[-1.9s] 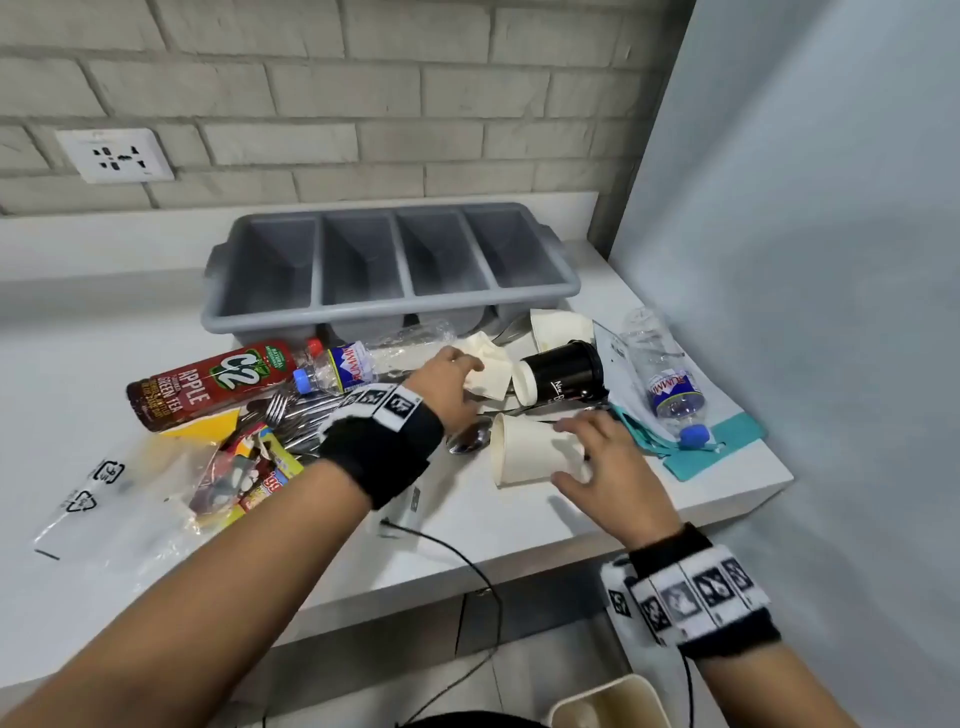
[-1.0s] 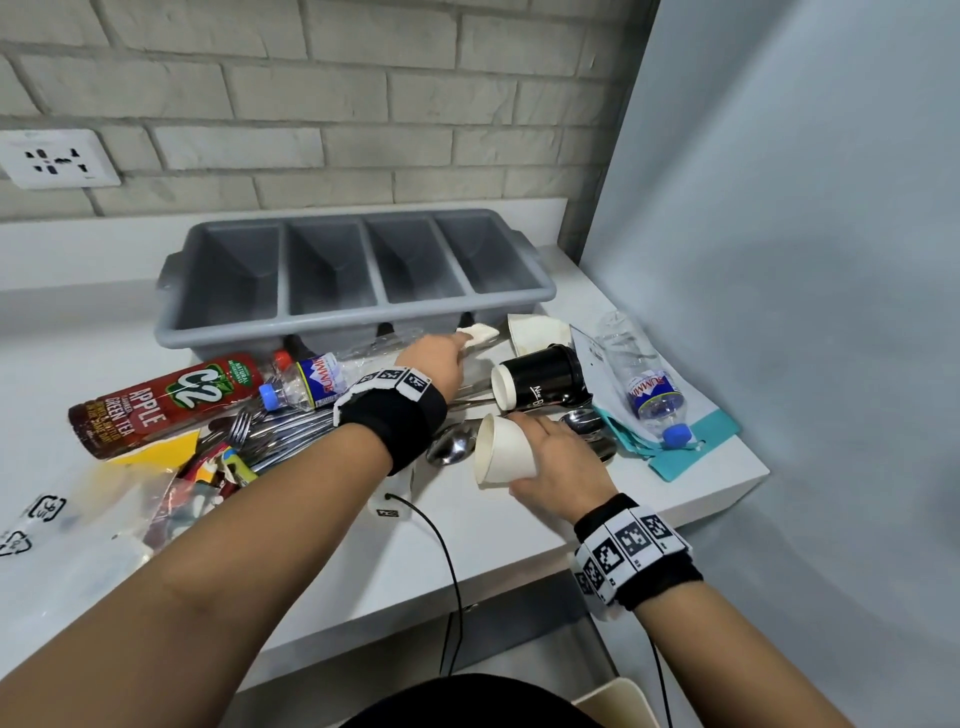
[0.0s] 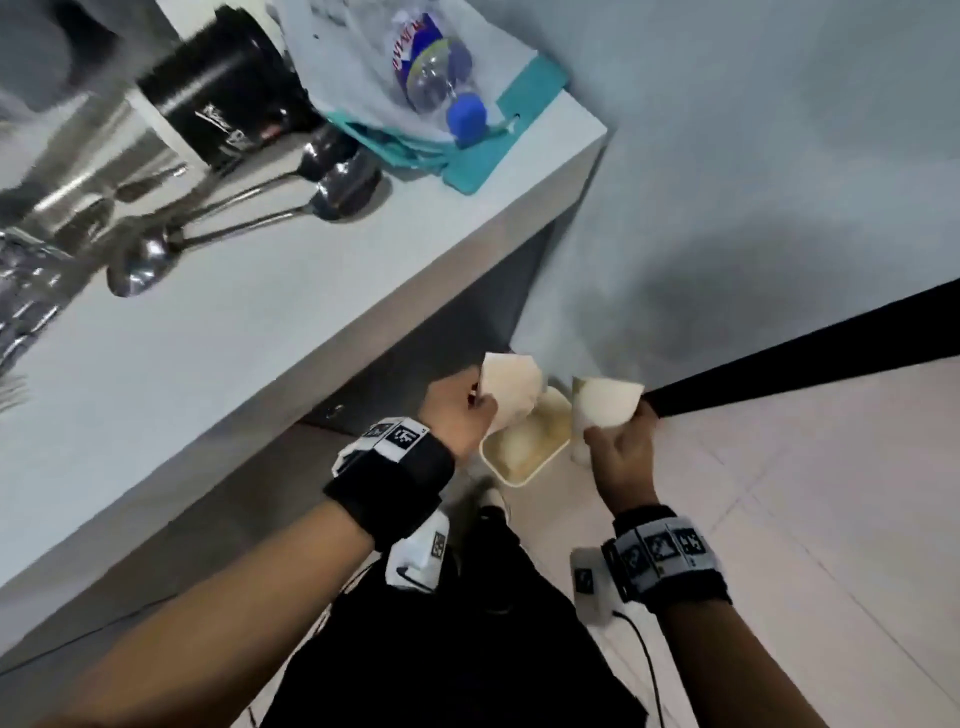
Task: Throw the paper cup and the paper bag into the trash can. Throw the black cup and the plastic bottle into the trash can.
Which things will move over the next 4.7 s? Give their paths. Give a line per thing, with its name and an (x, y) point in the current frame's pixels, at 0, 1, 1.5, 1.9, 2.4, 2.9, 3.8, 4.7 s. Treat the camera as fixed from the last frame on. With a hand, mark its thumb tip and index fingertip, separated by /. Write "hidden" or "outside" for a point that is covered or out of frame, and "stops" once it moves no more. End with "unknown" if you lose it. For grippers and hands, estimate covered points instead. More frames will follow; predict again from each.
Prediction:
white paper cup: (605, 408) (530, 425) (530, 425) (530, 425) (530, 425) (530, 425) (530, 425) hidden
flattened white paper cup: (510, 386) (509, 448) (509, 448) (509, 448) (509, 448) (509, 448) (509, 448) hidden
black lidded cup: (218, 93) (218, 93) (218, 93) (240, 57) (257, 78) (368, 137) (503, 447) (507, 444)
clear water bottle with blue cap: (425, 53) (425, 53) (425, 53) (425, 53) (398, 14) (557, 122) (546, 460) (533, 414)
left hand: (494, 395)/(494, 379) (520, 427)/(524, 424) (537, 369)/(547, 351) (235, 62)/(193, 6) (237, 132)/(193, 45) (356, 188)/(288, 65) (518, 453)/(496, 433) (551, 392)/(548, 384)
right hand: (588, 428)/(622, 400) (559, 436)/(568, 432) (581, 352)/(579, 326) (464, 82)/(475, 34) (413, 81)/outside (523, 253)/(589, 155) (539, 463)/(556, 451) (585, 394)/(579, 381)

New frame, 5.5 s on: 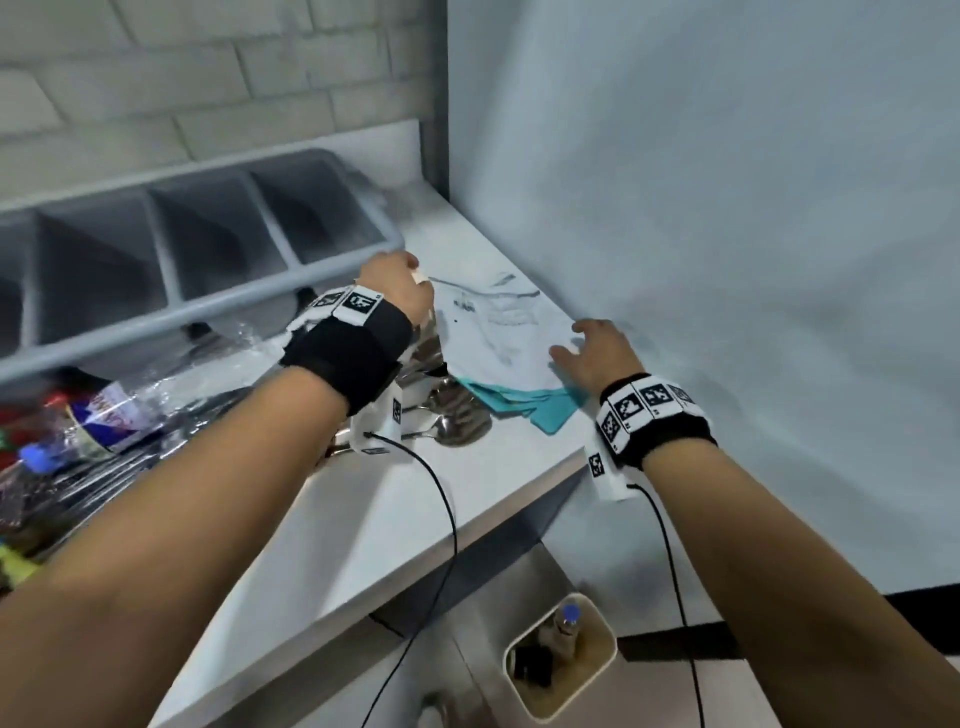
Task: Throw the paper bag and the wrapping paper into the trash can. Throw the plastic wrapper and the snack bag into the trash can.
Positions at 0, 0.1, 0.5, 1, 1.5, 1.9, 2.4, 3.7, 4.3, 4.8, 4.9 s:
stained crushed paper cup: hidden hidden (429, 302) (431, 306) (513, 293) (616, 544) (565, 616) hidden hidden hidden hidden
white and teal pouch: (502, 345) (505, 343) (509, 344) (531, 336) (672, 374) (776, 632) (613, 671) (545, 680) stops
left hand: (423, 279)/(416, 261) (422, 285)/(423, 267) (420, 310)/(409, 292) (403, 307)/(419, 269) (501, 293)/(492, 243) (600, 571)/(590, 509) (562, 631)/(557, 592) (565, 638)/(571, 633) (543, 570)/(550, 546) (131, 617)/(143, 600) outside
right hand: (552, 347)/(575, 327) (528, 362)/(573, 323) (527, 375)/(584, 322) (571, 346)/(584, 326) (707, 440)/(728, 408) outside/(812, 701) (618, 714)/(631, 710) (600, 672)/(600, 662) (577, 567)/(568, 553) (331, 569)/(301, 579) (205, 592)/(180, 589)

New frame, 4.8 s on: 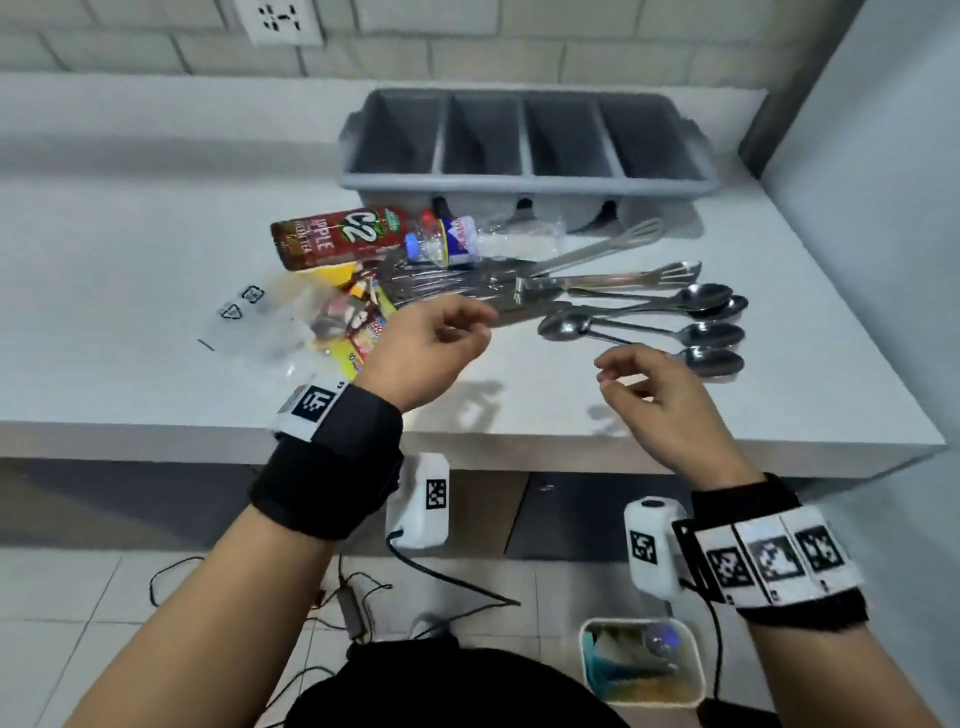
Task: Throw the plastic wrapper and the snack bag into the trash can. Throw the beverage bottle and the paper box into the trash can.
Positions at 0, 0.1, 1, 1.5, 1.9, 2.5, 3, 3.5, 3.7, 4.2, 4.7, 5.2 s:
clear plastic wrapper: (267, 323) (267, 323) (299, 315) (289, 317) (406, 298) (710, 579) (673, 620) (630, 645) (639, 641) hidden hidden hidden
colorful snack bag: (354, 320) (354, 320) (361, 345) (387, 323) (515, 331) (828, 674) (684, 679) (633, 673) (632, 670) (687, 658) hidden hidden
left hand: (488, 332)/(504, 322) (392, 302)/(403, 291) (298, 336)/(257, 275) (266, 308)/(268, 312) (394, 320)/(418, 299) (669, 572)/(665, 540) (651, 621)/(650, 603) (617, 642)/(618, 639) (626, 654)/(632, 632) (681, 635)/(687, 632) (645, 424)/(658, 418) (381, 282)/(366, 270)
right hand: (602, 382)/(592, 369) (517, 351)/(505, 339) (338, 302)/(377, 309) (391, 279)/(423, 264) (549, 293)/(557, 291) (848, 680)/(881, 676) (694, 679)/(719, 695) (644, 668)/(661, 682) (656, 676)/(673, 683) (730, 667)/(729, 659) (724, 455)/(704, 430) (553, 266)/(542, 249)

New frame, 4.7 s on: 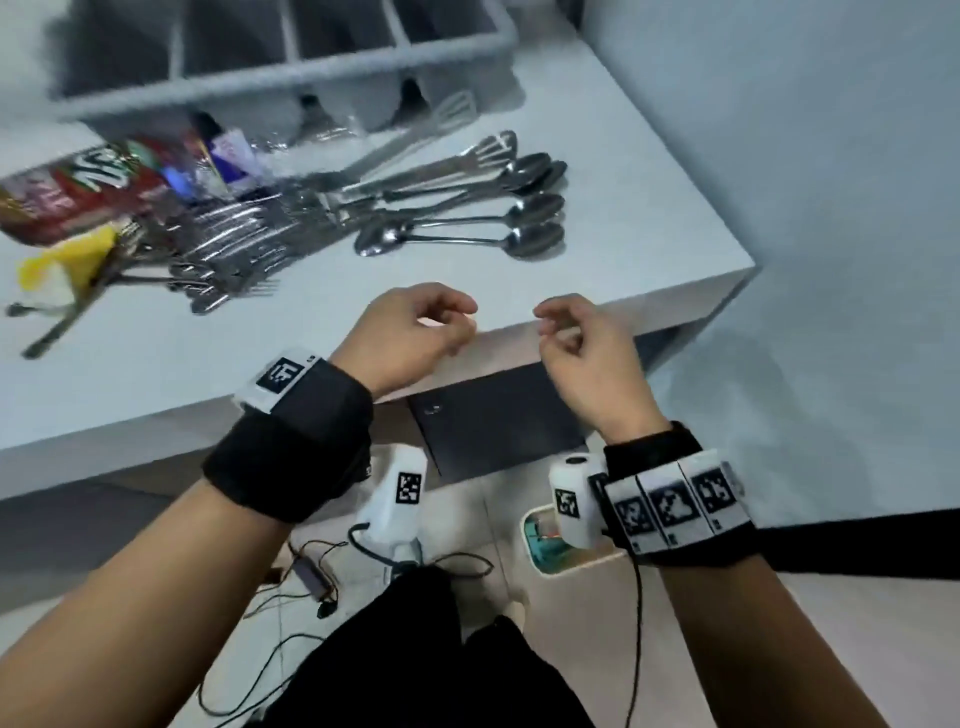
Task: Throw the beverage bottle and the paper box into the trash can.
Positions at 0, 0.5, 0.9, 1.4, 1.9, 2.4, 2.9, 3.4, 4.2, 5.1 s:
flattened yellow paper container: (67, 263) (67, 263) (67, 242) outside (73, 189) (80, 196) (41, 142) (571, 412) (570, 518) (551, 550)
red C2 tea bottle: (87, 188) (87, 188) (87, 188) (87, 188) (139, 160) (140, 165) (109, 54) (620, 343) (602, 500) (573, 521)
clear water bottle with blue cap: (237, 159) (237, 159) (237, 159) (246, 159) (245, 141) (254, 156) (278, 120) (713, 392) (633, 536) (600, 537)
left hand: (457, 320)/(468, 311) (119, 231)/(105, 221) (100, 281)/(76, 277) (5, 169)/(4, 168) (90, 189)/(73, 137) (98, 209)/(88, 170) (79, 155)/(68, 81) (592, 432)/(596, 410) (583, 524)/(578, 511) (548, 536)/(544, 522)
right hand: (542, 331)/(522, 311) (315, 165)/(302, 148) (276, 160)/(252, 130) (271, 179)/(252, 128) (270, 169)/(251, 99) (266, 197)/(268, 123) (254, 165)/(309, 122) (669, 411)/(697, 406) (609, 530)/(615, 542) (570, 547)/(580, 539)

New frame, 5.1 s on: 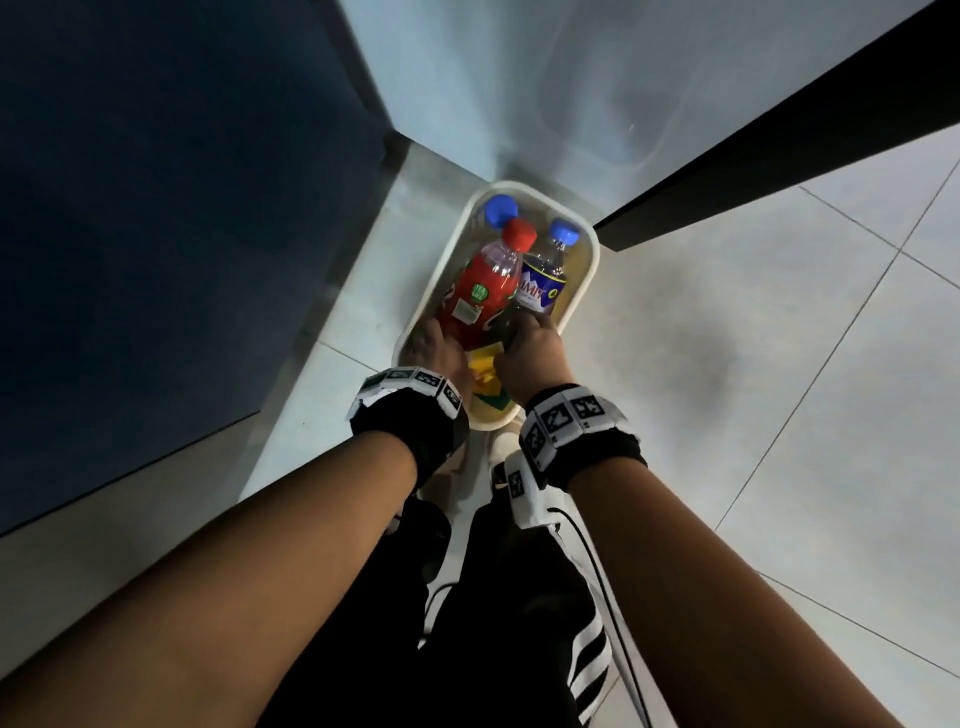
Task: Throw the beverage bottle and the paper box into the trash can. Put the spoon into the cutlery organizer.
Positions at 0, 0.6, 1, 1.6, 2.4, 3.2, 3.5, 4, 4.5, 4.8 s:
left hand: (460, 359)/(440, 339) (473, 357)/(466, 328) unknown
right hand: (507, 347)/(513, 313) (564, 363)/(539, 325) unknown

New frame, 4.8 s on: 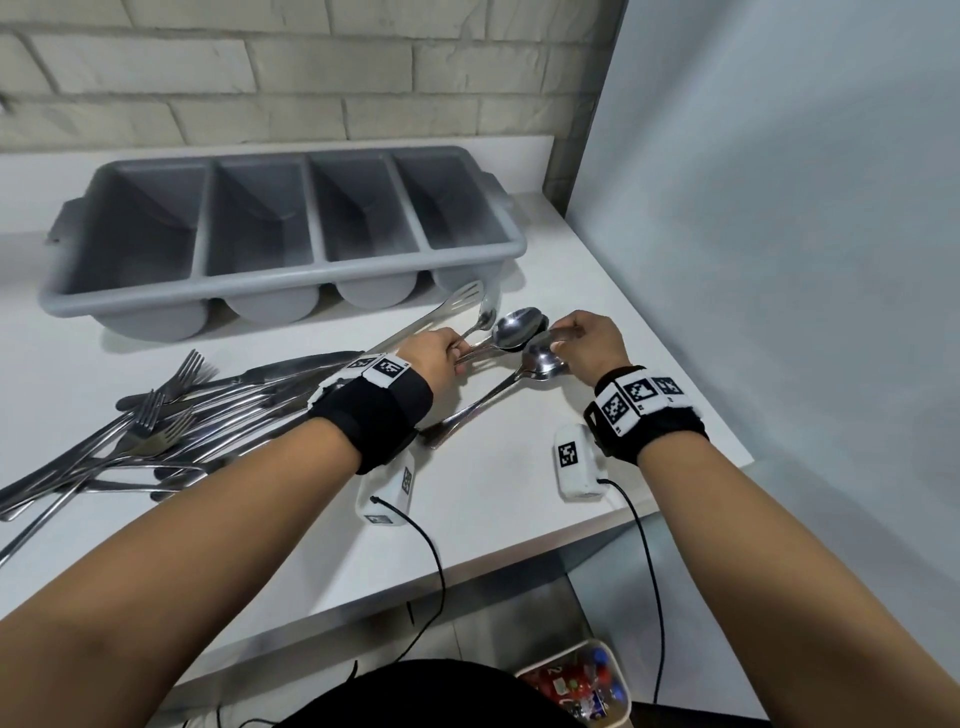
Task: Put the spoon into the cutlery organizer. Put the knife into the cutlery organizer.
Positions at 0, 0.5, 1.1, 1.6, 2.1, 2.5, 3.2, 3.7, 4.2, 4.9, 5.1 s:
bunch of metal spoons: (502, 338) (500, 331) (378, 303) (324, 275) (170, 180) (84, 174) (155, 228) (158, 244) stops
metal tongs: (420, 323) (420, 323) (417, 342) (427, 342) (353, 206) (210, 167) (248, 238) (263, 237) stops
bunch of metal knives: (252, 405) (252, 405) (252, 405) (252, 405) (252, 405) (252, 405) (252, 405) (252, 405) (311, 394) (327, 379) (329, 364)
left hand: (445, 351)/(469, 361) (481, 367)/(480, 355) (360, 360)/(370, 349) (321, 334)/(334, 317) (163, 256)/(179, 240) (80, 214)/(80, 216) (153, 234)/(163, 250) (201, 303)/(223, 295) (274, 437)/(279, 387) (306, 412)/(297, 392) (305, 377)/(293, 375)
right hand: (563, 353)/(549, 339) (525, 293)/(523, 280) (480, 349)/(425, 291) (492, 358)/(459, 304) (380, 244)/(384, 220) (226, 198)/(253, 210) (236, 261)/(273, 271) (316, 319)/(315, 307) (355, 414)/(343, 376) (358, 396)/(362, 355) (363, 395)/(378, 315)

